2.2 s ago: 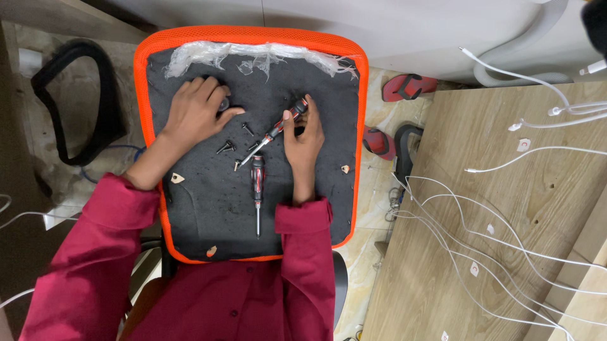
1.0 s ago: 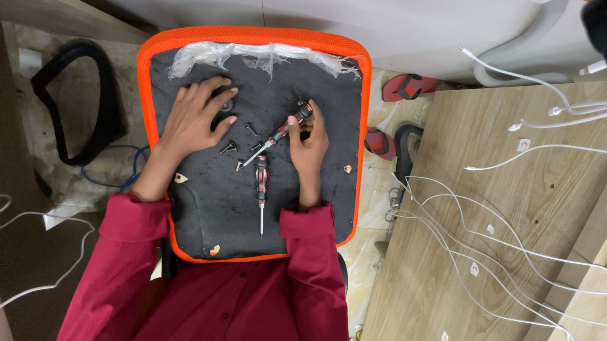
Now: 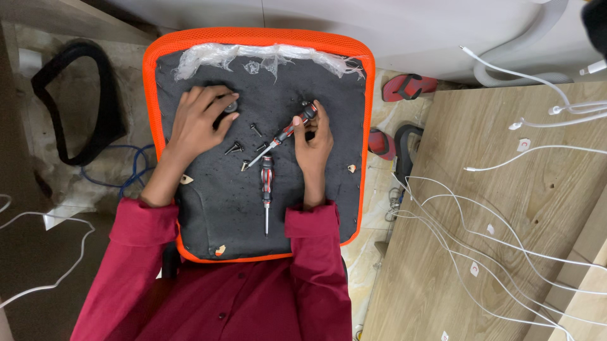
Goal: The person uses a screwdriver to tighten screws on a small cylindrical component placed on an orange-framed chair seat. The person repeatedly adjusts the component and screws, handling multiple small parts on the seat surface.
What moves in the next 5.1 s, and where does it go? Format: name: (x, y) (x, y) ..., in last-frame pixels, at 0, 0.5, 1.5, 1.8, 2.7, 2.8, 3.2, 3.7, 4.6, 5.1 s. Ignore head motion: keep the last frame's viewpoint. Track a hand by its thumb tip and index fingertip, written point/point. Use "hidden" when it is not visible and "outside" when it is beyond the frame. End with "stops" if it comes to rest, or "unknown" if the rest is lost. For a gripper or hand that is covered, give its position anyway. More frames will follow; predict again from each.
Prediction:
left hand: (235, 117)/(235, 99) (228, 118)/(237, 102) (231, 121)/(235, 102) (241, 111)/(227, 95) (235, 121)/(239, 101) (234, 116)/(235, 101) (234, 118)/(234, 100) (237, 113)/(221, 95) (234, 116)/(215, 73) (238, 125)/(233, 93)

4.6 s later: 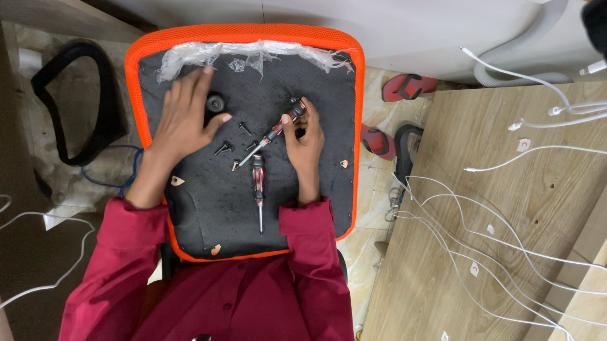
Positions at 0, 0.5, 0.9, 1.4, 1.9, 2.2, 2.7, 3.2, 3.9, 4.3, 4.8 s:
left hand: (226, 115)/(206, 72) (232, 124)/(226, 92) (215, 122)/(207, 100) (206, 123)/(190, 92) (214, 122)/(198, 86) (215, 116)/(213, 88) (212, 132)/(230, 105) (217, 107)/(207, 84) (213, 124)/(231, 104) (222, 119)/(208, 84) (226, 120)/(202, 110)

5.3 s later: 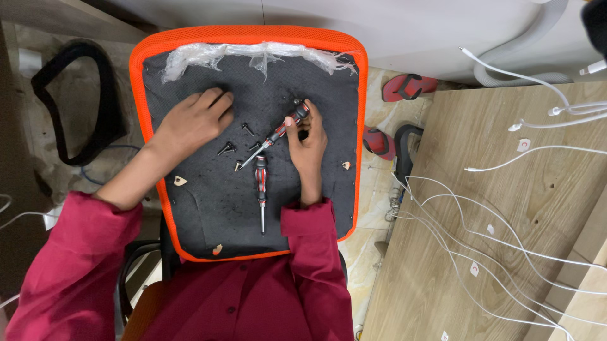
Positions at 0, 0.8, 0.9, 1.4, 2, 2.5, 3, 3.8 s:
left hand: (217, 121)/(225, 111) (208, 112)/(224, 100) (210, 113)/(215, 93) (205, 116)/(232, 103) (206, 101)/(213, 81) (217, 107)/(203, 88) (212, 121)/(224, 112) (221, 117)/(227, 99)

